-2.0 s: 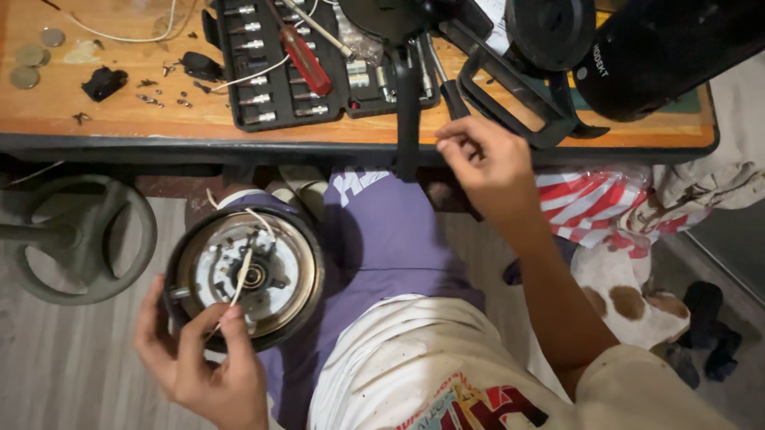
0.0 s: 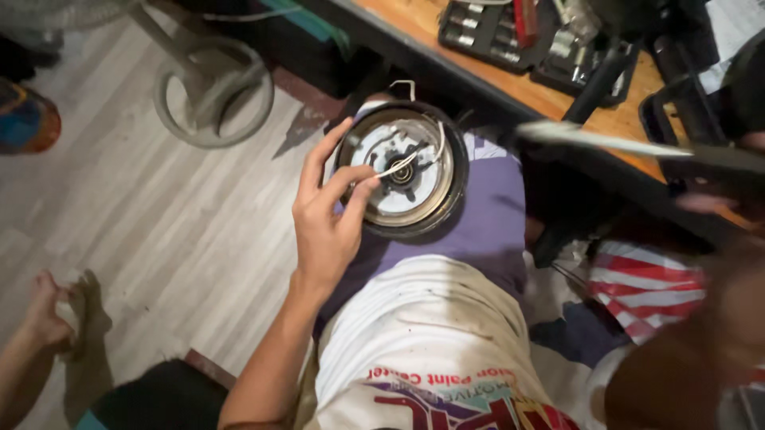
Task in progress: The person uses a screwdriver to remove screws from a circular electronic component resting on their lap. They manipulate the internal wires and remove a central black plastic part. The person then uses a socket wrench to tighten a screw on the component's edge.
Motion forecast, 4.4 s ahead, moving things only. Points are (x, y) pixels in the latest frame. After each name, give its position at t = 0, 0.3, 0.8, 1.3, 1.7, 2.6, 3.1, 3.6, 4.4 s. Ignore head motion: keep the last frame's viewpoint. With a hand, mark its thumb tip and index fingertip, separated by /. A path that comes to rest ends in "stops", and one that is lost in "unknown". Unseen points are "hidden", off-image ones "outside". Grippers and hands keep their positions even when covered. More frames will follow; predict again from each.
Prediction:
black electric kettle body: (400, 170) (392, 173) (378, 161) (379, 150) (377, 158) (405, 169) (411, 174) (408, 167) (401, 161)
black-handled socket driver: (681, 155) (463, 140) (410, 130) (405, 115) (436, 134) (447, 137) (454, 138) (455, 137) (435, 143)
left hand: (371, 180)/(371, 174) (366, 180)/(364, 175) (360, 171)/(355, 165) (367, 162)/(361, 156) (378, 176)/(375, 168) (388, 182)/(389, 177) (385, 182)/(386, 180) (384, 178)/(383, 177) (386, 174)/(384, 170)
right hand: (724, 169)/(729, 160) (499, 140)/(505, 115) (421, 145)/(423, 109) (445, 135)/(448, 97) (458, 139)/(515, 124) (513, 184)/(506, 136) (469, 159)/(527, 152) (485, 170)/(522, 145) (494, 172)/(512, 127)

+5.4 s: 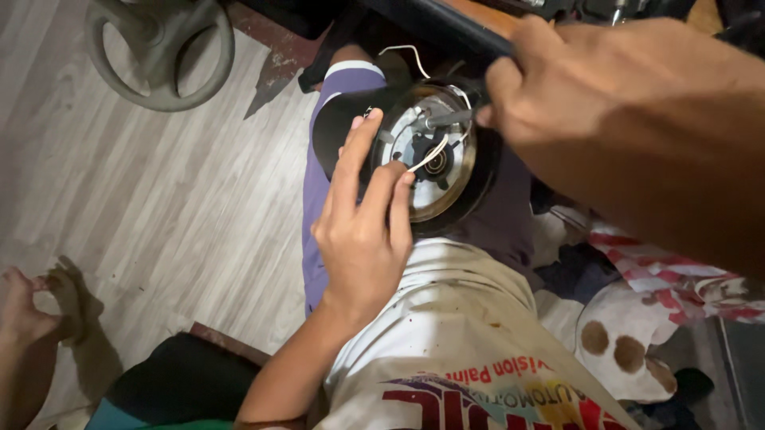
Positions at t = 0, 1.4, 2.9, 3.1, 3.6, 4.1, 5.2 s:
black-handled socket driver: (460, 117) (478, 123) (444, 55) (426, 74) (462, 76) (434, 77) (446, 85)
left hand: (405, 172)/(401, 170) (413, 170)/(409, 167) (372, 159)/(369, 154) (369, 160)/(365, 155) (376, 160)/(371, 154) (380, 155)/(375, 153) (385, 157)/(378, 153)
right hand: (517, 134)/(534, 81) (504, 148)/(534, 106) (431, 87)/(434, 1) (429, 64)/outside (452, 105)/(466, 18) (467, 58)/outside (490, 78)/outside

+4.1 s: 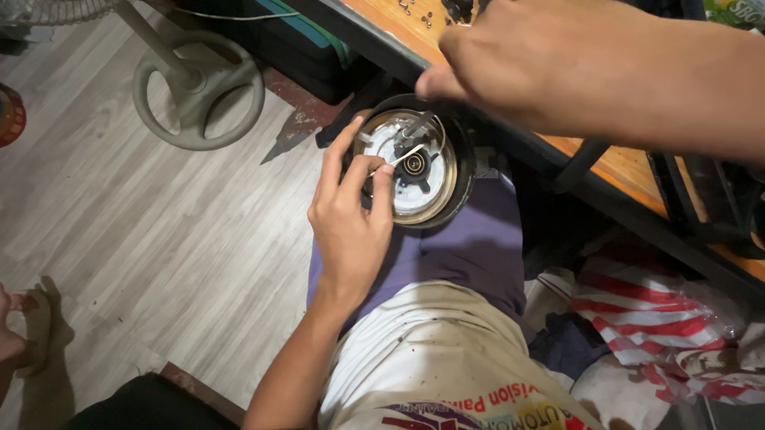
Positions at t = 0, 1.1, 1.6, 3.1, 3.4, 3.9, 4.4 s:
black electric kettle body: (410, 162) (409, 164) (415, 168) (475, 203) (465, 199) (435, 200) (433, 200)
black-handled socket driver: (426, 117) (434, 124) (461, 127) (519, 264) (534, 270) (563, 175) (477, 13)
left hand: (384, 168)/(380, 166) (387, 170)/(382, 168) (405, 175)/(400, 172) (511, 267)/(512, 261) (499, 270)/(503, 261) (468, 288)/(476, 274) (468, 289)/(471, 277)
right hand: (447, 104)/(479, 70) (463, 121)/(470, 73) (508, 130)/(480, 93) (514, 270)/(518, 254) (530, 277)/(537, 261) (563, 191)/(568, 171) (488, 33)/(486, 14)

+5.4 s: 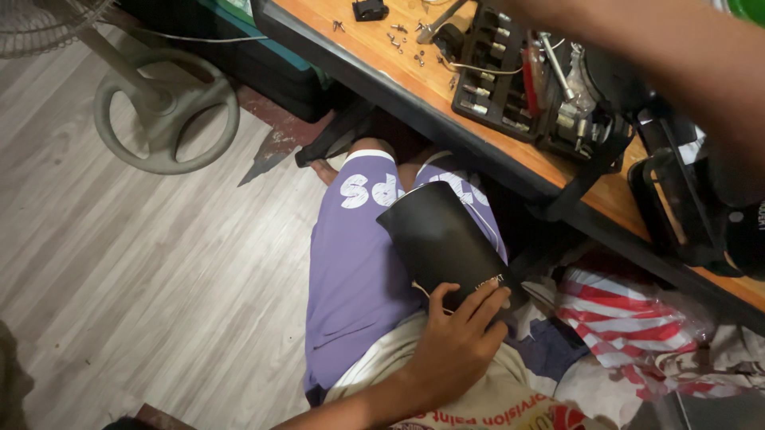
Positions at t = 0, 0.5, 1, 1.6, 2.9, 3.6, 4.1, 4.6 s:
black electric kettle body: (447, 248) (448, 248) (448, 247) (488, 275) (448, 302) (455, 294) stops
black-handled socket driver: (447, 17) hidden hidden (563, 256) (507, 264) (512, 254) stops
left hand: (490, 340)/(491, 333) (493, 340)/(492, 333) (491, 334)/(494, 322) (467, 250)/(468, 248) (436, 305)/(439, 303) (446, 298)/(445, 299) (466, 322)/(455, 315) (462, 322)/(447, 280)

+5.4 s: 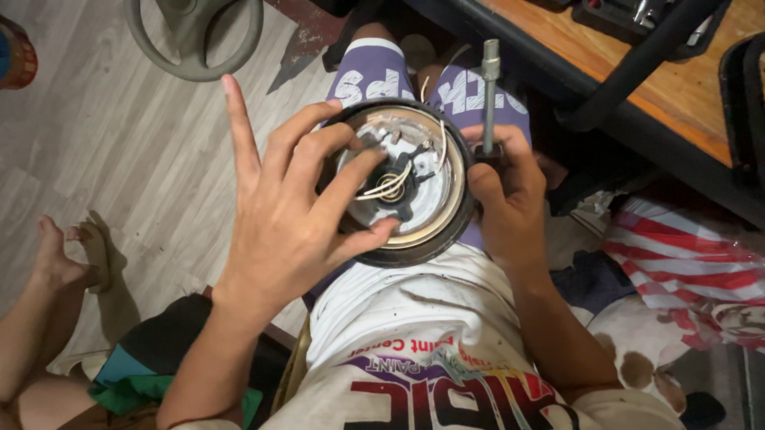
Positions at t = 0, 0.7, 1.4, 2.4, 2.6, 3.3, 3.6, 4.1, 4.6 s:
black electric kettle body: (399, 182) (399, 178) (396, 178) (393, 169) (393, 167) (387, 169) (389, 166) (398, 164) (397, 164)
black-handled socket driver: (488, 141) (492, 142) (491, 140) (489, 133) (489, 132) (486, 132) (486, 130) (493, 127) (492, 125)
round black connector with brass rings: (391, 189) (395, 197) (398, 227) (398, 220) (395, 216) (397, 221) (396, 224) (325, 268) (131, 332)
left hand: (396, 216)/(373, 160) (398, 223)/(383, 176) (406, 257)/(380, 200) (405, 249)/(379, 194) (406, 253)/(370, 167) (399, 254)/(394, 196) (404, 262)/(408, 201) (335, 317)/(333, 227) (171, 374)/(200, 256)
right hand: (474, 164)/(468, 139) (478, 162)/(472, 139) (477, 163)/(473, 136) (479, 151)/(472, 131) (478, 149)/(471, 133) (474, 154)/(465, 130) (476, 148)/(467, 127) (483, 146)/(472, 126) (482, 144)/(472, 126)

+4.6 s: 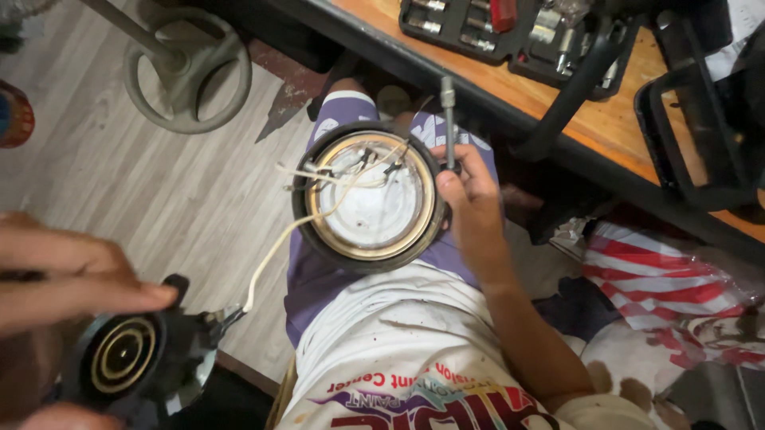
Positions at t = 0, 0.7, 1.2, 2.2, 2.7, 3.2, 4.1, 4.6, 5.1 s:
black electric kettle body: (369, 196) (372, 197) (387, 193) (372, 212) (366, 245) (369, 225) (367, 210) (356, 205) (359, 218)
black-handled socket driver: (451, 155) (452, 159) (458, 159) (449, 168) (443, 200) (450, 186) (452, 173) (504, 188) (501, 273)
round black connector with brass rings: (124, 355) (260, 384) (213, 392) hidden hidden hidden hidden hidden hidden
left hand: (160, 396)/(187, 287) outside/(286, 342) outside/(228, 355) (247, 17)/outside unknown
right hand: (443, 173)/(433, 158) (445, 173)/(436, 159) (456, 174)/(434, 142) (442, 194)/(424, 150) (434, 228)/(425, 188) (442, 209)/(428, 169) (443, 195)/(430, 163) (497, 213)/(487, 185) (509, 292)/(517, 258)

